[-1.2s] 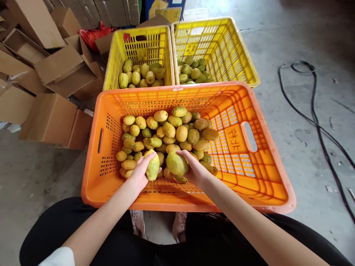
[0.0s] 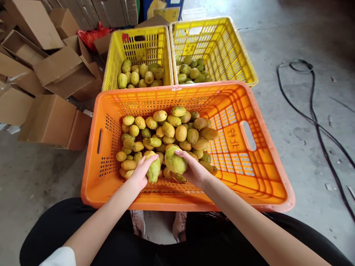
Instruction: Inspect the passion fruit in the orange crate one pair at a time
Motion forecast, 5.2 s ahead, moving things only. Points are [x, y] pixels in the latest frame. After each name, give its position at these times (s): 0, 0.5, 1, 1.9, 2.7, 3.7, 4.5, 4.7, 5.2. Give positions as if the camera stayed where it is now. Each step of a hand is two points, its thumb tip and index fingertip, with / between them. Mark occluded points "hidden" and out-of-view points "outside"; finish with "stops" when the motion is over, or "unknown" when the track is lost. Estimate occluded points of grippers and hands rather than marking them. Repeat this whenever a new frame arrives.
large round green passion fruit: [176, 160] [176, 161] [176, 159] [174, 161] [178, 163] [175, 167] [178, 165] [177, 164] [174, 167]
left hand: [159, 154]/[155, 155] [151, 153]/[155, 157] [156, 153]/[156, 156] [150, 153]/[153, 156] [157, 153]/[154, 155] [151, 153]/[155, 151] [160, 155]/[153, 153] stops

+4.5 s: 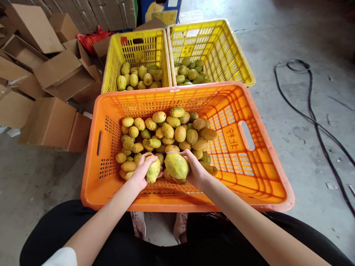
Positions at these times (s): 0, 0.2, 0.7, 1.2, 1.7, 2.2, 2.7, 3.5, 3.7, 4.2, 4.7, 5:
left hand: [159, 156]/[152, 154] [156, 157]/[154, 154] [158, 157]/[153, 156] [154, 156]/[155, 158] [155, 153]/[156, 151] [152, 153]/[154, 153] [155, 154]/[150, 153] [153, 153]/[152, 154] stops
right hand: [177, 152]/[168, 152] [175, 149]/[167, 152] [168, 155]/[167, 156] [174, 154]/[168, 155] [173, 149]/[169, 152] [173, 153]/[168, 158] unknown

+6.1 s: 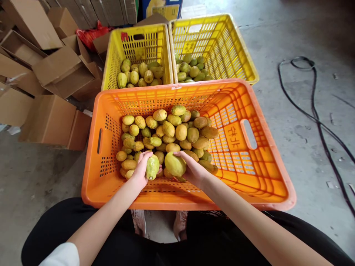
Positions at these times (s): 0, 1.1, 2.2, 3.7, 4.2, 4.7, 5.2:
left hand: [153, 152]/[149, 153] [161, 158]/[157, 157] [155, 154]/[152, 156] [156, 156]/[156, 159] [156, 155]/[155, 156] [153, 152]/[154, 153] [161, 154]/[153, 153]

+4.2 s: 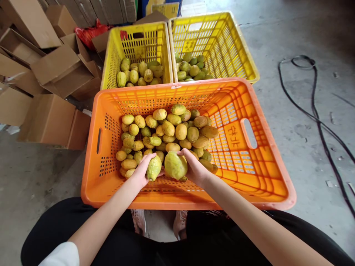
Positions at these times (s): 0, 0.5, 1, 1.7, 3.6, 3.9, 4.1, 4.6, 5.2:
right hand: [175, 152]/[169, 153] [176, 153]/[169, 152] [172, 149]/[169, 153] [180, 148]/[176, 153] [172, 149]/[170, 152] [177, 151]/[172, 154] [179, 151]/[174, 154] [173, 151]/[170, 153] [178, 154]/[173, 155]

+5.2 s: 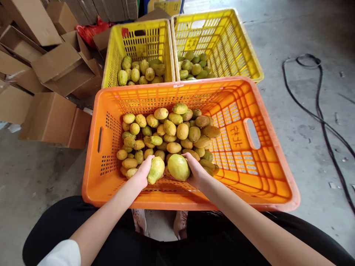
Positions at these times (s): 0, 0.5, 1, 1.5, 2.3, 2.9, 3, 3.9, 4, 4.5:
left hand: [155, 155]/[160, 159] [163, 156]/[158, 158] unknown
right hand: [179, 154]/[174, 155] [172, 151]/[175, 153] [179, 152]/[175, 155] [173, 151]/[171, 152] [175, 150]/[172, 151] [178, 149]/[173, 153] [177, 150]/[173, 153] [173, 150]/[174, 153] stops

